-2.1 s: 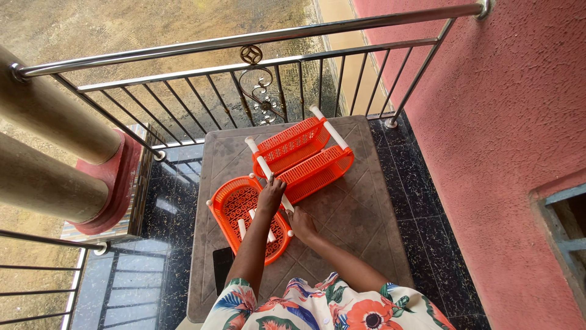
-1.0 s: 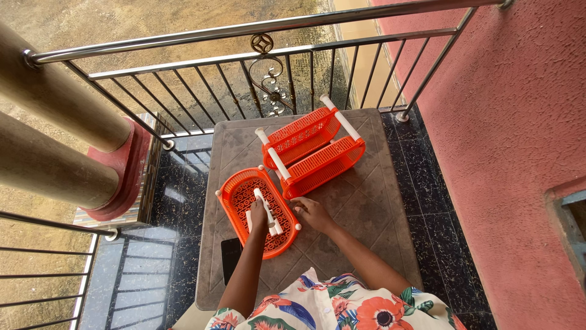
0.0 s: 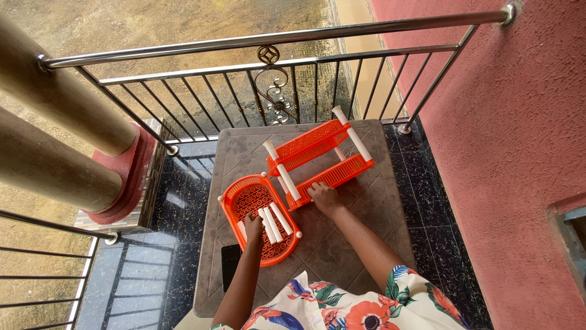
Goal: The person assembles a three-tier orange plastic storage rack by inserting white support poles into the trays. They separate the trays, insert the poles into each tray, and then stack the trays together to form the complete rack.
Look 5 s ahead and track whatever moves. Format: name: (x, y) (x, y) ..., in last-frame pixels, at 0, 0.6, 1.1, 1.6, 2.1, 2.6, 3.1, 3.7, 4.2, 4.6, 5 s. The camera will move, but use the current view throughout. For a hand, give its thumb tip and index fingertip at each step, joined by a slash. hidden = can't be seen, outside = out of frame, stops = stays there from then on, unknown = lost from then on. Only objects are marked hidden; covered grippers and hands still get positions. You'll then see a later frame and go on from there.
two-tier orange plastic rack with white legs: (318, 161) (329, 174) (328, 172) (328, 172) (326, 167) (326, 169) (332, 170) (334, 180) (324, 174) (331, 174) (324, 175)
left hand: (261, 215)/(250, 210) (292, 177)/(278, 167) (287, 160)/(282, 162) (289, 163)/(284, 168) (297, 184)/(292, 175) (306, 182)/(295, 178) (311, 181)/(304, 176) (316, 217)/(309, 207) (281, 201)/(285, 183) (307, 212)/(311, 197) (315, 220)/(316, 196)
right hand: (313, 192)/(314, 194) (320, 221)/(326, 215) (321, 217)/(327, 218) (322, 221)/(328, 219) (329, 214)/(326, 207) (378, 186)/(375, 179) (375, 183)/(372, 177) (379, 184)/(379, 178) (367, 192)/(377, 184) (352, 204)/(362, 200) (333, 207)/(345, 200)

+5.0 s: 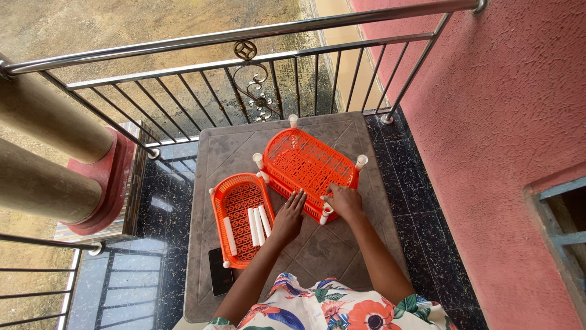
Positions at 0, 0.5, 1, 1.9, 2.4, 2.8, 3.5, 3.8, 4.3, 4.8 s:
two-tier orange plastic rack with white legs: (309, 171) (310, 174) (310, 173) (311, 172) (312, 172) (313, 172) (310, 176) (311, 181) (313, 186) (319, 188)
left hand: (303, 216)/(303, 193) (298, 206)/(312, 187) (300, 214)/(314, 194) (307, 213)/(315, 190) (305, 213)/(315, 191) (299, 208)/(316, 191) (314, 208)/(316, 185) (303, 215)/(314, 193) (315, 220)/(302, 193) (296, 212)/(289, 179)
right hand: (321, 203)/(332, 195) (313, 224)/(320, 212) (313, 217)/(321, 208) (316, 217)/(323, 211) (314, 219)/(320, 212) (312, 216)/(323, 215) (310, 216)/(305, 219) (291, 233)/(289, 225) (343, 207)/(344, 213) (330, 219)/(327, 223)

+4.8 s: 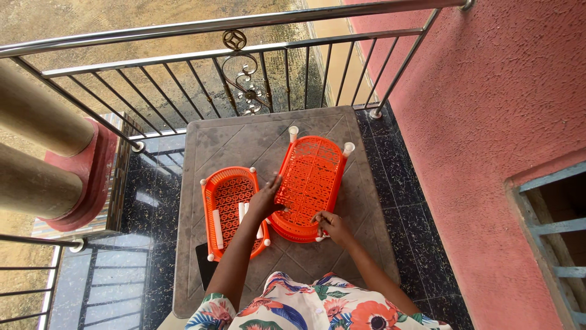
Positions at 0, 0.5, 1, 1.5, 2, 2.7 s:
two-tier orange plastic rack with white legs: (308, 186) (305, 185) (314, 180) (318, 175) (308, 166) (310, 176)
left hand: (284, 210)/(278, 178) (281, 211)/(279, 195) (263, 217)/(267, 195) (271, 209)/(271, 192) (288, 173)/(278, 159) (292, 188)/(282, 191)
right hand: (318, 217)/(316, 221) (333, 194)/(328, 204) (342, 184)/(348, 173) (355, 171)/(340, 170) (314, 175)/(316, 182) (313, 183)/(317, 183)

